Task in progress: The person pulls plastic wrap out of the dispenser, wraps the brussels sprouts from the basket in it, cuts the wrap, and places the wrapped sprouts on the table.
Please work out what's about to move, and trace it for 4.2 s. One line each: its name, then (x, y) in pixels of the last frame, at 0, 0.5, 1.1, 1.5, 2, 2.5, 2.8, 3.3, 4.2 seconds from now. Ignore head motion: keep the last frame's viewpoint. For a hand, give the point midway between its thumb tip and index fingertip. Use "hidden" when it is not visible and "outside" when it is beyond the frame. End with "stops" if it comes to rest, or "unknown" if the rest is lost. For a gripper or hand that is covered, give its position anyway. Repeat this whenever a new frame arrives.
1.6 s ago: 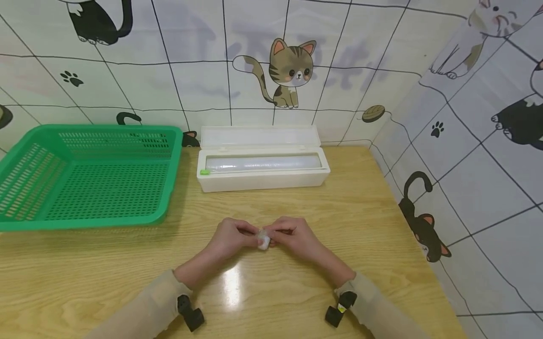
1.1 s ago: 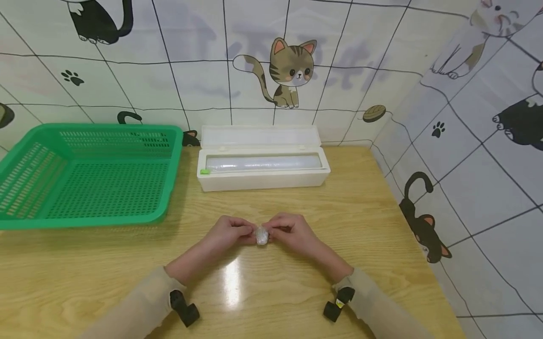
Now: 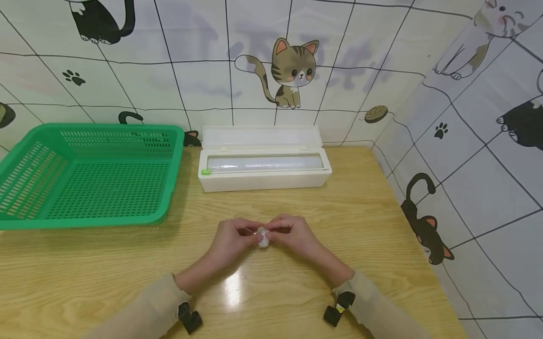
brussels sprout in plastic wrap: (263, 237) (263, 237) (263, 237) (263, 239) (263, 240) (259, 240) (258, 234) (252, 221) (251, 218)
left hand: (266, 233) (270, 237) (272, 239) (270, 245) (265, 244) (261, 243) (259, 233) (254, 222) (253, 219)
right hand: (268, 231) (267, 234) (268, 234) (269, 239) (267, 237) (263, 234) (261, 234) (259, 221) (256, 219)

